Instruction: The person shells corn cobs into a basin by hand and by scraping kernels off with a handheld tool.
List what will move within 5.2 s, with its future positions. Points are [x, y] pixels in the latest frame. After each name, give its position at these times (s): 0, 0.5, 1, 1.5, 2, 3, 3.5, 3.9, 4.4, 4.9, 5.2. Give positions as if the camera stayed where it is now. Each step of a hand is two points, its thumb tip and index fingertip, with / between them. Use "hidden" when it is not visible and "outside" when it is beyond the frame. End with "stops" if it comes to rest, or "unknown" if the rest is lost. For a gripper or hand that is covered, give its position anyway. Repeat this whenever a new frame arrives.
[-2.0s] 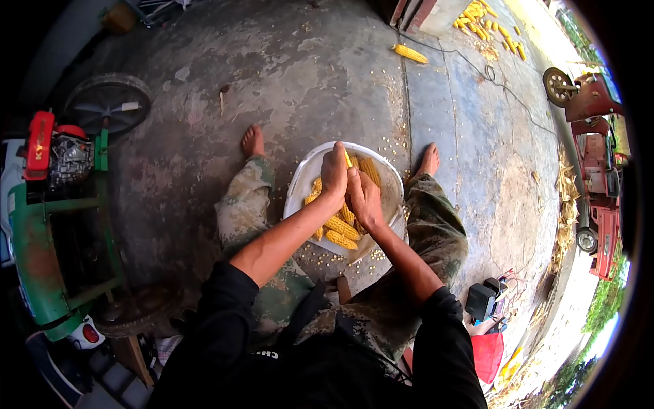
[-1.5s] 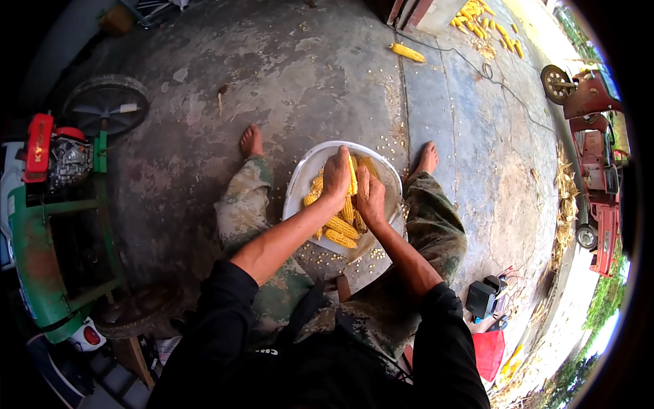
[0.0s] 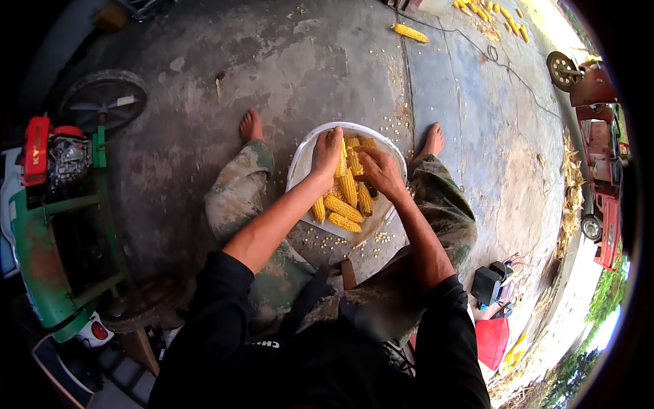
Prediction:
yellow corn cob: [340, 158] [356, 154] [356, 150] [358, 151] [358, 153] [359, 154] [356, 155] stops
left hand: [339, 128]/[339, 131] [364, 150]/[361, 134] [366, 156]/[364, 134] [372, 155]/[369, 137] [371, 154]/[371, 137] [379, 153]/[375, 142] [373, 156]/[372, 142] [373, 159]/[373, 140] [353, 132]/[358, 140] [353, 125]/[361, 138] [349, 124]/[359, 140]
right hand: [365, 153]/[358, 150] [375, 143]/[364, 148] [373, 141]/[359, 155] [383, 139]/[365, 144] [378, 143]/[366, 143] [382, 145]/[372, 142] [381, 140]/[370, 144] [381, 142]/[367, 142] [380, 140]/[366, 144] [363, 146]/[354, 158] [367, 147]/[354, 151]

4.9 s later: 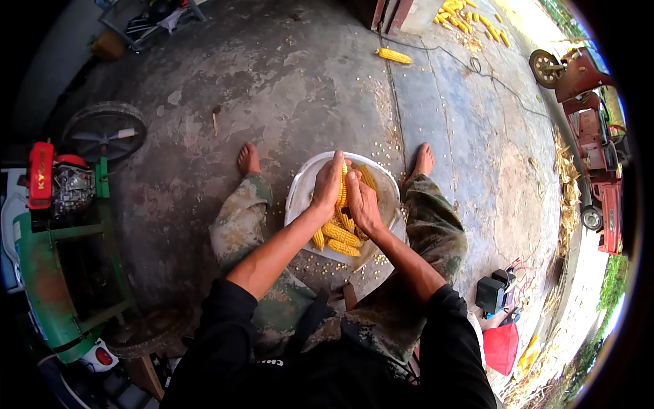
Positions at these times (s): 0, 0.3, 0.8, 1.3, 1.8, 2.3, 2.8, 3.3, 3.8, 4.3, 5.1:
left hand: [342, 155]/[351, 166] [339, 154]/[349, 168] [330, 153]/[343, 168] [327, 152]/[342, 165] [327, 157]/[343, 168] [332, 156]/[336, 163] [333, 157]/[341, 168] [335, 161]/[342, 171] [335, 166]/[339, 175] [350, 179]/[352, 170] [358, 190]/[357, 167]

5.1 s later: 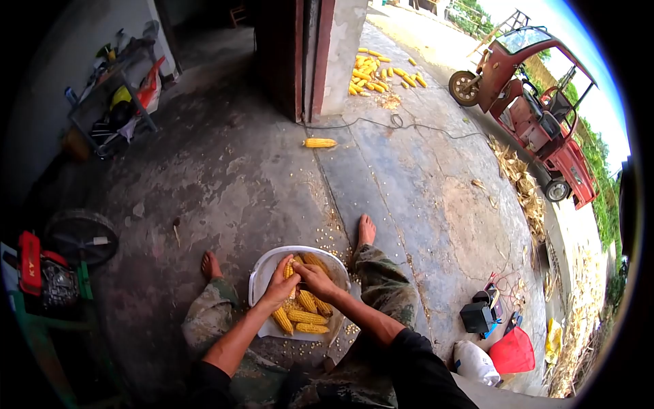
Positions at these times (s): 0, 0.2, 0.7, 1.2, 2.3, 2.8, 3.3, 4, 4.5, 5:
left hand: [298, 276]/[294, 257] [298, 275]/[293, 256] [300, 270]/[298, 255] [296, 270]/[298, 258] [296, 270]/[294, 261] [286, 262]/[291, 262] [282, 262]/[282, 260] [282, 259]/[285, 264] [276, 257]/[283, 264] [272, 254]/[281, 263]

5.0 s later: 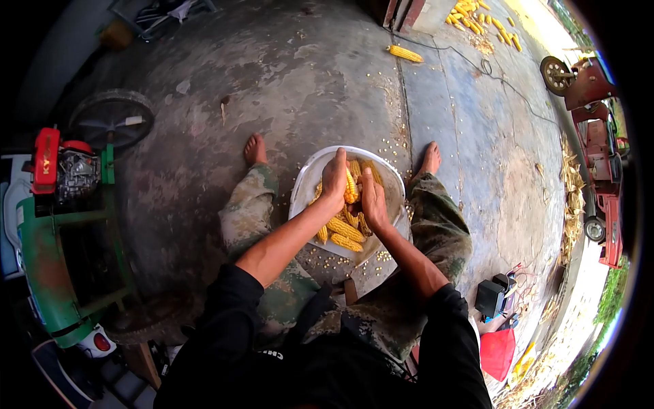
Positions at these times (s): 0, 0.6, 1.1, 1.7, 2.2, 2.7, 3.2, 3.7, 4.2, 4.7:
yellow corn cob: [349, 184] [350, 186] [341, 181] [342, 182] [348, 183] [351, 183] [353, 187] [354, 190] [345, 186] [337, 176]
left hand: [342, 151]/[348, 164] [338, 154]/[347, 167] [327, 152]/[335, 160] [334, 153]/[340, 162] [349, 152]/[346, 157] [352, 153]/[351, 157] [353, 153]/[365, 168] [355, 158]/[364, 170] [341, 155]/[353, 168] [325, 146]/[340, 159]
right hand: [368, 170]/[352, 190] [361, 172]/[349, 192] [353, 181]/[346, 188] [356, 177]/[351, 173] [356, 177]/[351, 176] [359, 174]/[355, 182] [366, 169]/[356, 181] [366, 171]/[356, 184] [362, 176]/[357, 174] [353, 176]/[348, 192]

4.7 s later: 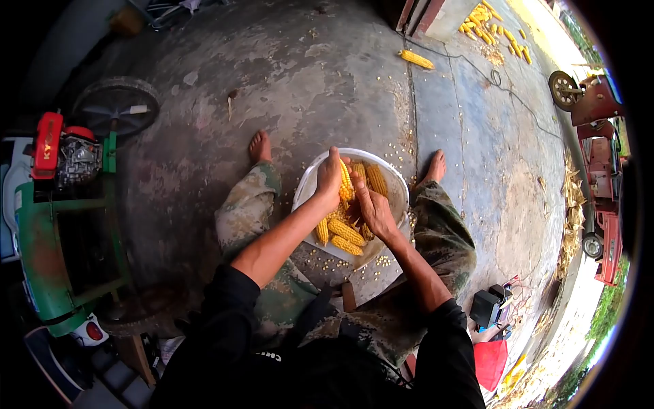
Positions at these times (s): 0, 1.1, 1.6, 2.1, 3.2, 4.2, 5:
yellow corn cob: [344, 180] [365, 185] [372, 183] [377, 187] [377, 192] [378, 194] [367, 181]
left hand: [334, 148]/[347, 162] [363, 160]/[368, 169] [371, 171]/[370, 178] [375, 176]/[370, 183] [375, 190]/[369, 190] [377, 194]/[375, 188] [373, 182]/[370, 173]
right hand: [361, 181]/[354, 196] [378, 175]/[361, 186] [384, 170]/[370, 182] [390, 170]/[379, 182] [385, 173]/[381, 183] [391, 173]/[381, 188] [381, 172]/[372, 187]

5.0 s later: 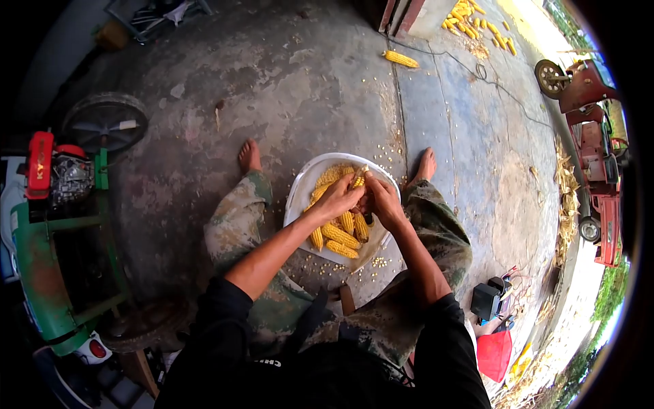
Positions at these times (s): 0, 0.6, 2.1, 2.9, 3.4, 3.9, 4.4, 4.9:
yellow corn cob: [357, 184] [355, 183] [352, 184] [364, 199] [367, 203] [369, 204] [365, 203] [360, 193]
left hand: [362, 185]/[359, 176] [362, 189]/[355, 172] [366, 192]/[356, 171] [361, 189]/[364, 201] [371, 193]/[372, 195] [365, 192]/[369, 190] [367, 189]/[365, 196] [360, 180]/[368, 183]
right hand: [369, 174]/[361, 190] [368, 179]/[359, 193] [371, 181]/[362, 177] [369, 180]/[362, 181] [379, 175]/[369, 176] [381, 176]/[370, 177] [377, 173]/[363, 171] [373, 176]/[362, 175]

